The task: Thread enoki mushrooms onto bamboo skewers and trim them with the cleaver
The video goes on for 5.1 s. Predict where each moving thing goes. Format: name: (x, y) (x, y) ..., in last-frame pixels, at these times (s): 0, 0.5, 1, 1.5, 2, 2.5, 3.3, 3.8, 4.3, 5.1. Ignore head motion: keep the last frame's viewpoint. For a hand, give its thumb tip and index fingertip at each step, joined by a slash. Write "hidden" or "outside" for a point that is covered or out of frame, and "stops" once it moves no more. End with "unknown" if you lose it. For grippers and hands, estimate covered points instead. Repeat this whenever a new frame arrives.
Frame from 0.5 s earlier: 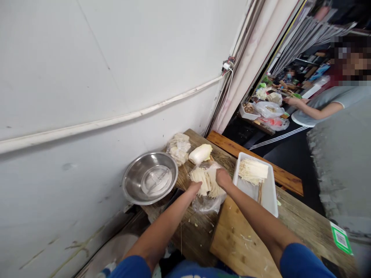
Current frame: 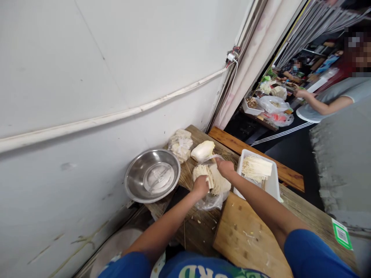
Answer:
clear plastic bag: (212, 189) (212, 186) (215, 184) (217, 180) (218, 176) (217, 184) stops
large enoki mushroom bunch: (219, 180) (219, 180) (219, 180) (219, 180) (227, 189) (225, 185) (275, 198) (261, 244) (259, 244) (257, 245)
right hand: (216, 167)/(218, 163) (220, 167)/(221, 163) (224, 165)/(226, 162) (224, 164)/(226, 161) (225, 192)/(213, 171) (230, 189)/(223, 167) (324, 223)/(323, 198) unknown

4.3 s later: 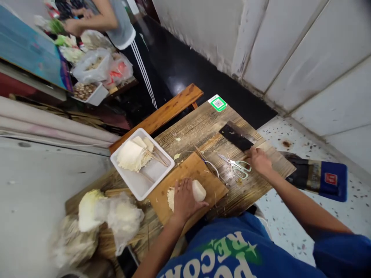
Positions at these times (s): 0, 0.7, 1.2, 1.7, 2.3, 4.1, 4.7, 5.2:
dark cleaver with wooden handle: (238, 139) (202, 190) (202, 193) (202, 196) (199, 191) (200, 182) (233, 136) (233, 136)
left hand: (206, 203)/(193, 179) (204, 195)/(199, 188) (199, 193)/(198, 186) (204, 193)/(199, 186) (199, 192)/(197, 189) (206, 193)/(195, 186) (206, 201)/(192, 179) (204, 200)/(192, 180)
right hand: (247, 159)/(250, 149) (230, 208)/(222, 198) unknown

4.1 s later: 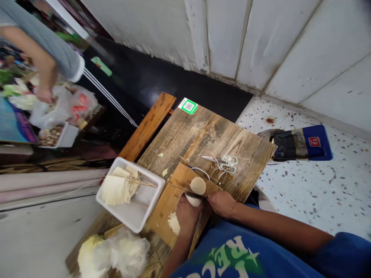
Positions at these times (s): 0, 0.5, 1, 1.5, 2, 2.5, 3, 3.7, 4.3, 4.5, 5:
large enoki mushroom bunch: (185, 212) (185, 214) (184, 216) (191, 205) (191, 206) (186, 214) (185, 213) (179, 203) (178, 209) stops
dark cleaver with wooden handle: (191, 192) (212, 135) (212, 134) (212, 134) (212, 134) (212, 134) (212, 133) (203, 165) (211, 170) stops
round enoki root end: (198, 185) (198, 185) (198, 185) (251, 163) (295, 145) (280, 149) stops
left hand: (201, 201)/(189, 197) (202, 209)/(184, 192) (200, 208)/(184, 193) (197, 203)/(185, 187) (197, 204)/(187, 191) (200, 208)/(186, 193) (198, 210)/(184, 195) (198, 205)/(182, 186) (182, 195)/(174, 185) (182, 197)/(174, 187) (189, 201)/(180, 189)
right hand: (211, 202)/(212, 205) (224, 146)/(224, 134) (202, 175)/(201, 169) unknown

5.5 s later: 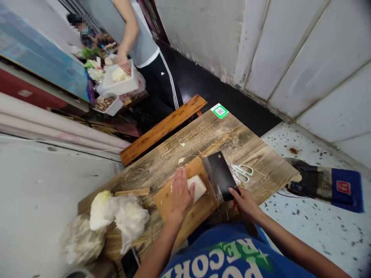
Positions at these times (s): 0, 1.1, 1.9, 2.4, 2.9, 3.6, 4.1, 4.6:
dark cleaver with wooden handle: (221, 176) (214, 182) (214, 184) (215, 183) (216, 184) (212, 187) (203, 186) (197, 188)
left hand: (192, 182)/(185, 169) (197, 184)/(192, 171) (198, 185)/(193, 172) unknown
right hand: (228, 187)/(231, 194) (225, 191)/(225, 197) (226, 194)/(227, 199) (227, 195)/(230, 202) (227, 195)/(231, 204) (222, 195)/(224, 203) (214, 197)/(215, 202) (205, 199)/(205, 206)

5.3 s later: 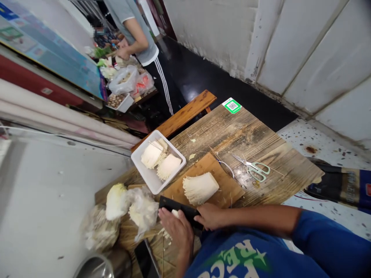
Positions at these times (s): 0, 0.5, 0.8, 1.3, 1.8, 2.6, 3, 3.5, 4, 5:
dark cleaver with wooden handle: (181, 212) (185, 201) (227, 169) (230, 185) (230, 184) (227, 188) (213, 182) (174, 212) (196, 200) (230, 183)
thin enoki slice: (171, 222) (174, 217) (175, 211) (180, 205) (180, 205) (180, 205) (180, 205) (180, 205) hidden hidden
thin enoki slice: hidden hidden hidden hidden hidden hidden (201, 184) (166, 220) (172, 214) (179, 210)
left hand: (180, 212)/(162, 208) (174, 200)/(166, 199) (178, 195)/(166, 195) (213, 185)/(205, 172) (212, 184)/(206, 172) (212, 184)/(205, 172) (212, 184)/(200, 172) (179, 214)/(156, 210) (176, 202)/(163, 202) (214, 182)/(205, 170)
right hand: (195, 219)/(200, 225) (199, 207)/(202, 209) (238, 183)/(242, 192) (241, 194)/(245, 202) (241, 195)/(247, 203) (233, 195)/(237, 203) (223, 194)/(225, 202) (196, 219)/(202, 227) unknown

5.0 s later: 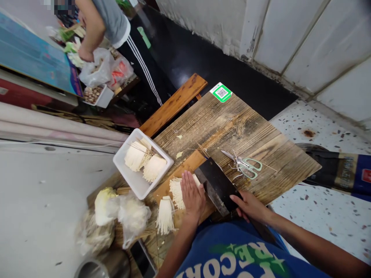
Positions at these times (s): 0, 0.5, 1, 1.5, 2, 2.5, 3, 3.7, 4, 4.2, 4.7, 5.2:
large enoki mushroom bunch: (185, 191) (185, 190) (183, 192) (187, 189) (187, 189) (187, 189) (186, 190) (186, 190) (185, 190) (186, 189) (192, 180) (192, 180)
dark cleaver with wooden handle: (217, 185) (212, 184) (200, 182) (142, 230) (154, 214) (218, 177) (217, 183) (213, 184) (204, 178) (203, 177) (184, 185) (152, 217)
thin enoki slice: hidden hidden (189, 187) (144, 233) (156, 219) (165, 215) (165, 215) (165, 215) (165, 215) (165, 215) (165, 215) hidden
thin enoki slice: hidden hidden hidden hidden hidden hidden hidden hidden hidden (189, 185) (165, 197) (141, 235)
left hand: (199, 185)/(189, 173) (199, 184)/(189, 172) (198, 186)/(185, 174) (140, 246)/(102, 245) (156, 212)/(144, 212) (176, 196)/(162, 190) (200, 185)/(190, 173) (200, 183)/(191, 171) (200, 183)/(190, 171) (199, 186)/(187, 173) (178, 197)/(157, 182) (154, 222)/(136, 219)
right hand: (228, 197)/(234, 203) (222, 195)/(225, 200) (211, 196)/(215, 204) (171, 245)/(180, 254) (169, 217)/(174, 227) (229, 185)/(235, 193) (228, 193)/(233, 199) (222, 194)/(225, 198) (214, 191)/(216, 195) (214, 195)/(218, 202) (201, 207)/(207, 218) (171, 221)/(176, 232)

